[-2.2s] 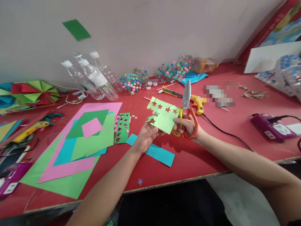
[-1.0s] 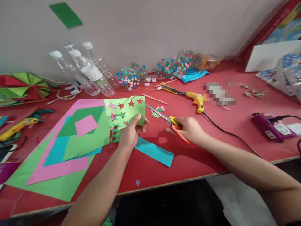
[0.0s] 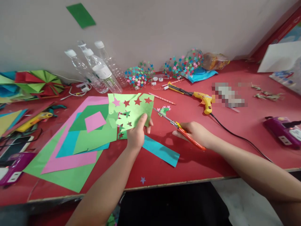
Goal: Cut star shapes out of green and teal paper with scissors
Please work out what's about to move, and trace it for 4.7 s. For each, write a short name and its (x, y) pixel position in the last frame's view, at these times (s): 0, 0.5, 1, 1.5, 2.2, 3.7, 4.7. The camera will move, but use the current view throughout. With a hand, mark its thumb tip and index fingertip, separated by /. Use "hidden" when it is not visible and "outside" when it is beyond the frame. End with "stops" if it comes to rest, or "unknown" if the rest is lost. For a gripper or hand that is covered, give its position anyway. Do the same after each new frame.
light green paper with star cutouts: (131, 110) (128, 109) (135, 109) (135, 110) (135, 108) (136, 114) (138, 116)
left hand: (146, 114)/(149, 124) (143, 112)/(146, 121) (148, 115)/(147, 126) (149, 115)/(149, 124) (149, 115)/(148, 125) (152, 115)/(157, 125) (154, 116)/(158, 120)
right hand: (171, 134)/(186, 136) (171, 135)/(187, 138) (171, 138)/(185, 141) (171, 137)/(183, 142) (171, 137)/(183, 142) (170, 136)/(180, 144) (167, 137)/(177, 149)

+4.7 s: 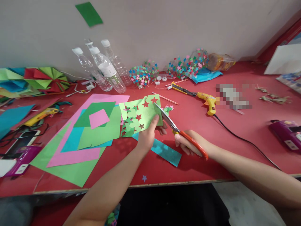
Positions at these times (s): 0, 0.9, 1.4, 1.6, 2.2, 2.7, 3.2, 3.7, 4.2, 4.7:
light green paper with star cutouts: (142, 114) (142, 113) (147, 99) (145, 101) (137, 101) (143, 99) (144, 99) (144, 98) (147, 99) (149, 100)
left hand: (158, 115)/(162, 119) (158, 115)/(163, 119) (150, 112)/(147, 114) (157, 117)/(151, 112) (147, 112)/(151, 116) (148, 111)/(150, 119) (150, 111)/(148, 121) (151, 111)/(152, 116) (150, 112)/(152, 118) (152, 114)/(152, 119)
right hand: (171, 137)/(179, 149) (172, 135)/(182, 146) (173, 133)/(185, 143) (173, 132)/(183, 144) (170, 139)/(182, 148) (174, 140)/(183, 146) (174, 138)/(184, 144) stops

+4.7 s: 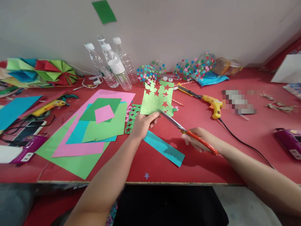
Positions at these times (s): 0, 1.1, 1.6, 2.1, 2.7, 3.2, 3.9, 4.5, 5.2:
light green paper with star cutouts: (157, 99) (151, 99) (152, 100) (153, 100) (163, 96) (167, 103) stops
left hand: (159, 112)/(158, 117) (160, 111)/(161, 120) (161, 111)/(162, 120) (163, 112)/(163, 120) (155, 106)/(153, 115) (155, 109)/(157, 113) stops
right hand: (179, 138)/(189, 145) (178, 137)/(184, 150) (177, 134)/(183, 151) (177, 135)/(184, 149) (177, 136)/(187, 147) (175, 137)/(186, 148) (177, 141)/(185, 149) stops

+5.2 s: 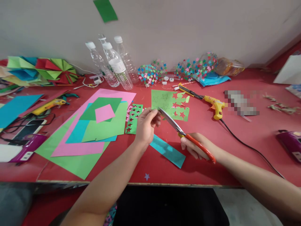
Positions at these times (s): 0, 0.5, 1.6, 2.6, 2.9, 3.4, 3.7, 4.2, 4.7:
light green paper with star cutouts: (170, 104) (169, 106) (164, 97) (166, 98) (169, 98) (168, 106) (163, 109) (165, 112) (164, 112)

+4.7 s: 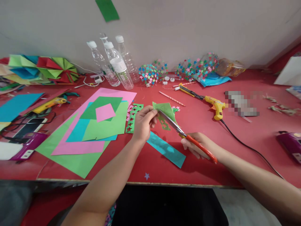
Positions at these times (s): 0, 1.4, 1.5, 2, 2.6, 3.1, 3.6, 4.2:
light green paper with star cutouts: (165, 112) (169, 111) (169, 112) (173, 111) (174, 111) (175, 112) (167, 112) (159, 110)

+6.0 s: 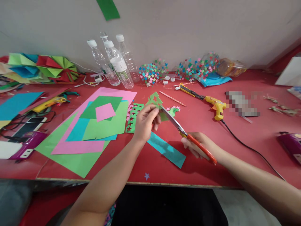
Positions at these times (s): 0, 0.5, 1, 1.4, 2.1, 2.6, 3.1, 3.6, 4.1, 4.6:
scissors with red and yellow handles: (184, 133) (184, 134) (184, 134) (184, 134) (184, 134) (184, 135) (183, 135) (195, 121) (193, 119) (191, 124)
light green paper with star cutouts: (158, 105) (157, 105) (157, 106) (156, 105) (163, 113) (166, 115) (167, 117) (172, 125) (178, 134) (178, 138)
left hand: (159, 108)/(158, 113) (158, 109)/(157, 115) (158, 109)/(157, 115) (157, 109)/(157, 115) (157, 111)/(157, 115) (159, 111)/(160, 115) (160, 112)/(160, 117) (167, 115)/(166, 116) (168, 114)/(166, 118) (171, 111)/(169, 112)
right hand: (178, 140)/(188, 149) (179, 139)/(187, 152) (178, 140)/(189, 151) (177, 141)/(188, 151) (181, 142)/(187, 152) (181, 140)/(186, 153) (177, 140)/(187, 153) (184, 129)/(192, 137) (187, 129)/(196, 139) (186, 134)/(194, 141)

